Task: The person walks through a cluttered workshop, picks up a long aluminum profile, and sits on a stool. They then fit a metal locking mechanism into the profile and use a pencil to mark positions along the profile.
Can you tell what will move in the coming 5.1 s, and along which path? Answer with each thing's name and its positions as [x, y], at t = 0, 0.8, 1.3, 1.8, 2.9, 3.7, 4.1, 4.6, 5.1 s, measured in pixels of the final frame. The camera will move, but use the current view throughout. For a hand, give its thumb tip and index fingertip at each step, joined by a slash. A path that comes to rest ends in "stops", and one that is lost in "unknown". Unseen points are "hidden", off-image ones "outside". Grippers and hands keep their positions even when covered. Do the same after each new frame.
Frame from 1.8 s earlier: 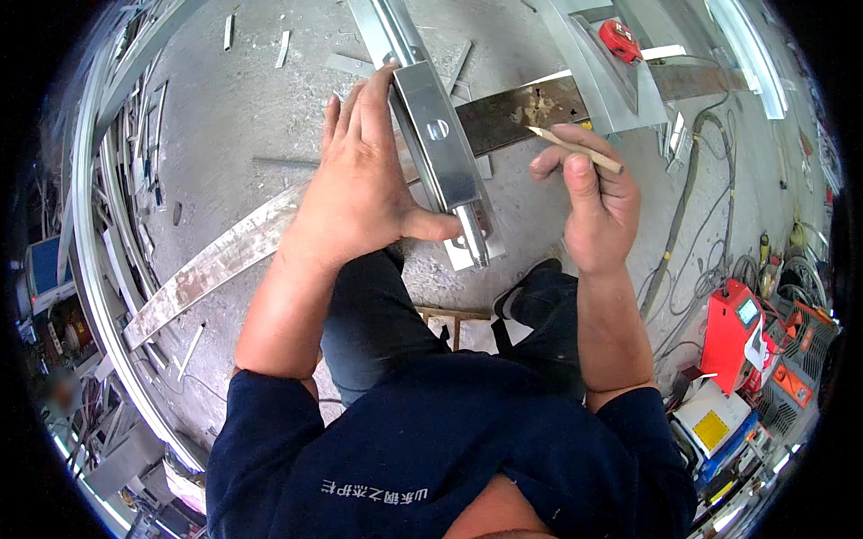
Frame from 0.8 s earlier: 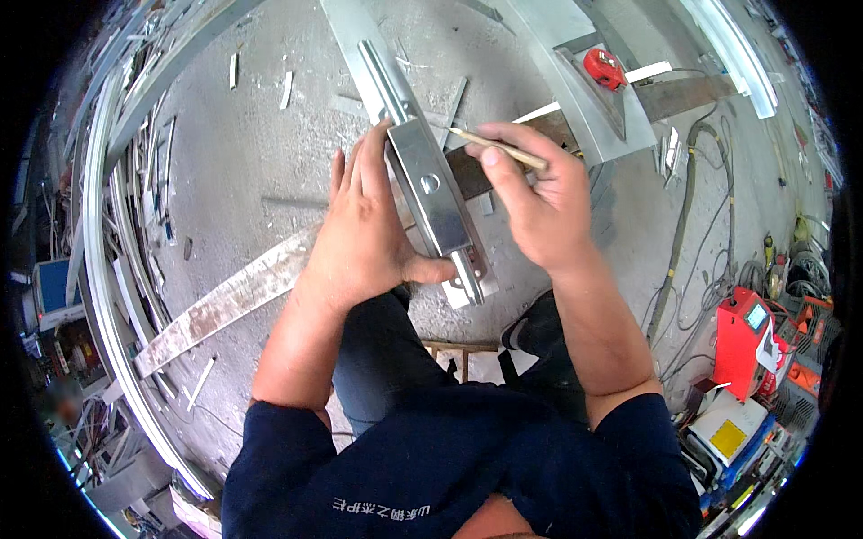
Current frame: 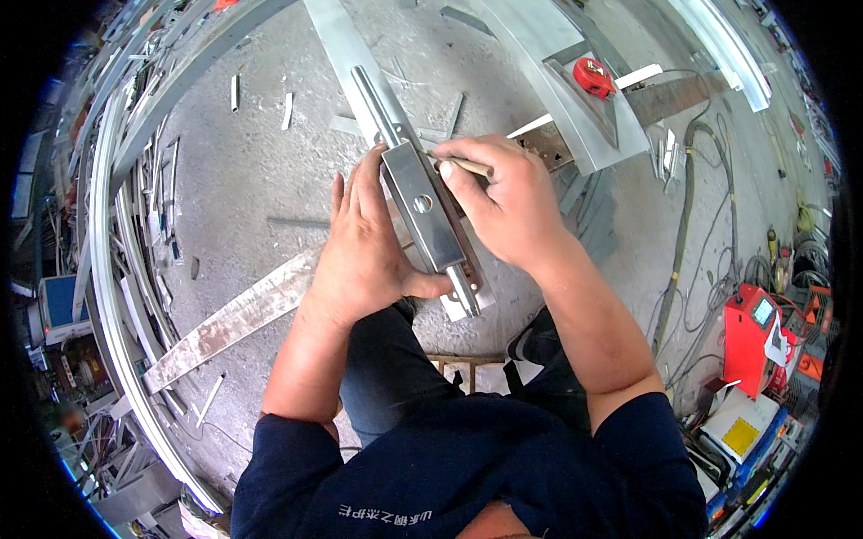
metal locking mechanism: [422, 205] [424, 200] [436, 207] [437, 208] [417, 201] [422, 224] [403, 158] [401, 157] [410, 169]
wooden pencil: [461, 163] [557, 262] [398, 177] [382, 169] [477, 82] [411, 196] hidden hidden hidden
left hand: [439, 283]/[375, 150] [446, 282]/[374, 147] [449, 268]/[381, 147] [447, 266]/[383, 148] [441, 286]/[370, 151] [442, 286]/[381, 152] [439, 281]/[400, 162] [435, 282]/[405, 165] [428, 260]/[394, 157]
right hand: [451, 171]/[445, 154] [553, 266]/[546, 255] [394, 190]/[399, 169] [391, 185]/[400, 173] [489, 73]/[483, 95] [412, 207]/[403, 187] [414, 234]/[395, 203] [405, 230]/[393, 199] [405, 267]/[392, 228]

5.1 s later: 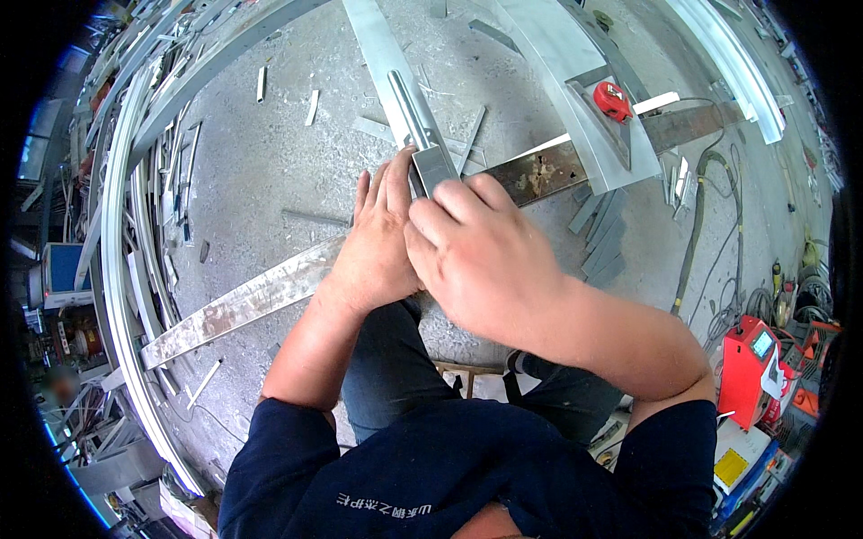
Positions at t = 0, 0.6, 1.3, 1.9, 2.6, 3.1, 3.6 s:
metal locking mechanism: [434, 172] [444, 203] [315, 219] [353, 185] [445, 199] [453, 204] [448, 198]
wooden pencil: hidden [634, 269] [626, 299] [556, 177] [551, 247] [511, 275] [511, 269]
left hand: [442, 261]/[420, 159] [457, 288]/[401, 150] [297, 178]/[323, 158] [330, 159]/[355, 139] [430, 159]/[402, 131] [449, 169]/[430, 121] [465, 284]/[409, 146]
right hand: [424, 261]/[415, 224] [675, 255]/[652, 236] [654, 283]/[625, 276] [525, 170]/[517, 167] [511, 245]/[518, 213] [463, 326]/[488, 243] [463, 325]/[488, 243]

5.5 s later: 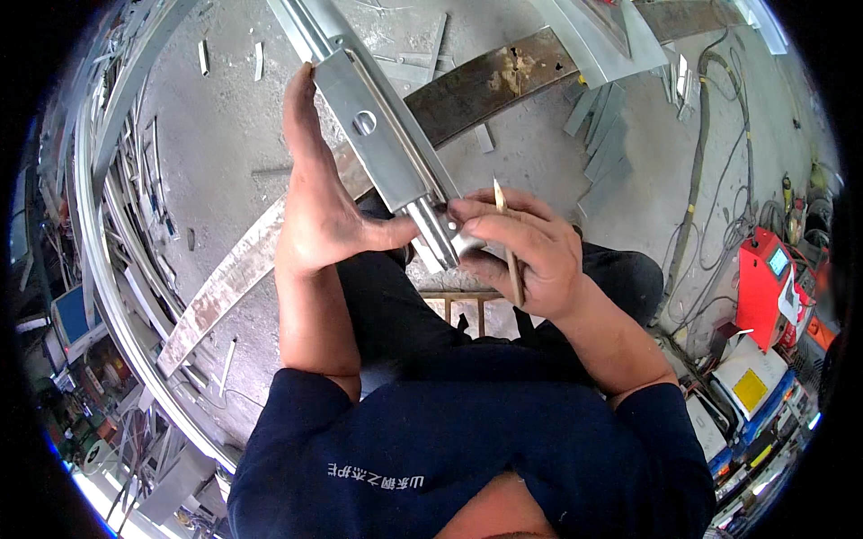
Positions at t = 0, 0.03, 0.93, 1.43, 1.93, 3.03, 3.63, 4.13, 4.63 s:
metal locking mechanism: [367, 127] [368, 124] [378, 125] [372, 128] [374, 127] [377, 145] stops
wooden pencil: [508, 244] [510, 240] [559, 220] [535, 231] [535, 238] [421, 10] [406, 15] [412, 18] [533, 46]
left hand: [423, 220]/[308, 67] [422, 220]/[308, 67] [432, 224]/[311, 67] [422, 222]/[309, 69] [421, 225]/[311, 68] [418, 229]/[308, 84] [421, 231]/[312, 81] stops
right hand: [462, 261]/[469, 222] [462, 260]/[470, 220] [528, 218]/[512, 189] [491, 221]/[489, 213] [491, 227]/[490, 217] [382, 20]/[384, 34] [372, 28]/[378, 34] [375, 31]/[382, 32] [491, 34]/[486, 29]

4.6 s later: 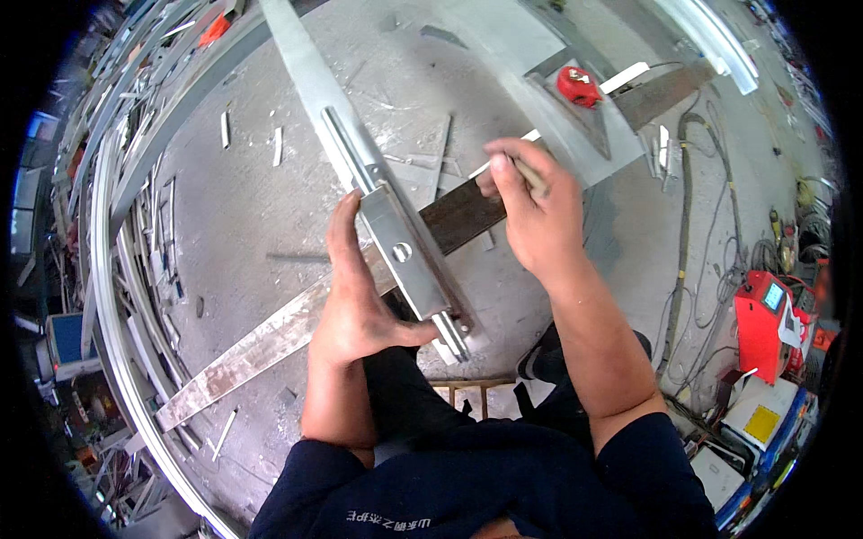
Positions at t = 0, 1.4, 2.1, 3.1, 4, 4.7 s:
metal locking mechanism: [402, 252] [245, 385] [281, 428] stops
wooden pencil: [523, 171] [545, 111] [592, 122] [695, 250] [537, 371] [460, 368]
red tape measure: [578, 86] [531, 117] [519, 164] stops
metal triangle square: [573, 105] [573, 105] [567, 98] [611, 179] [297, 350] [355, 337]
left hand: [439, 327]/[349, 199] [265, 352]/[240, 326] [255, 339]/[211, 324] [295, 329]/[255, 300] [205, 340]/[268, 318] [306, 229]/[326, 249]
right hand: [490, 163]/[486, 157] [531, 128]/[543, 89] [580, 122]/[591, 102] [668, 233]/[667, 185] [491, 395]/[508, 355] [454, 375]/[440, 362]

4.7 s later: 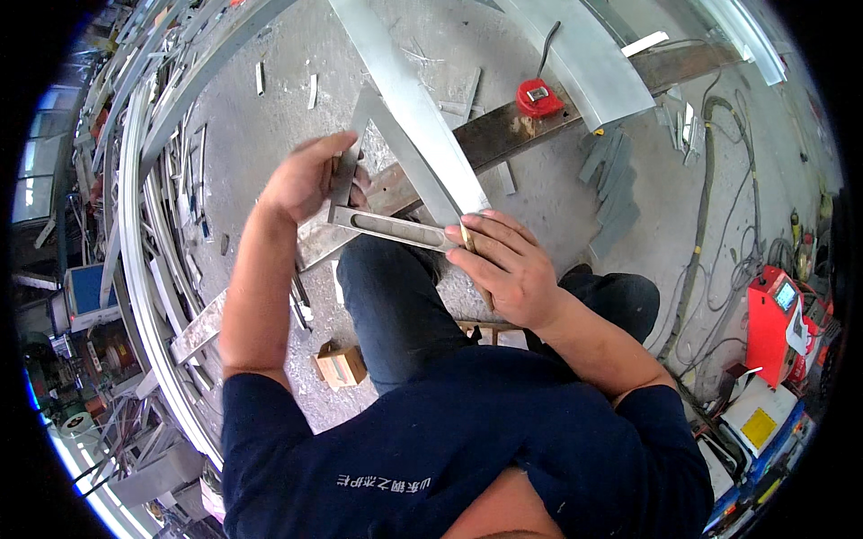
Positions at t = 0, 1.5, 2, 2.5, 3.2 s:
wooden pencil: [473, 260] [487, 277] stops
left hand: [347, 130]/[362, 153] [402, 139]/[369, 149] stops
right hand: [467, 268]/[456, 251] [472, 282]/[471, 275] stops

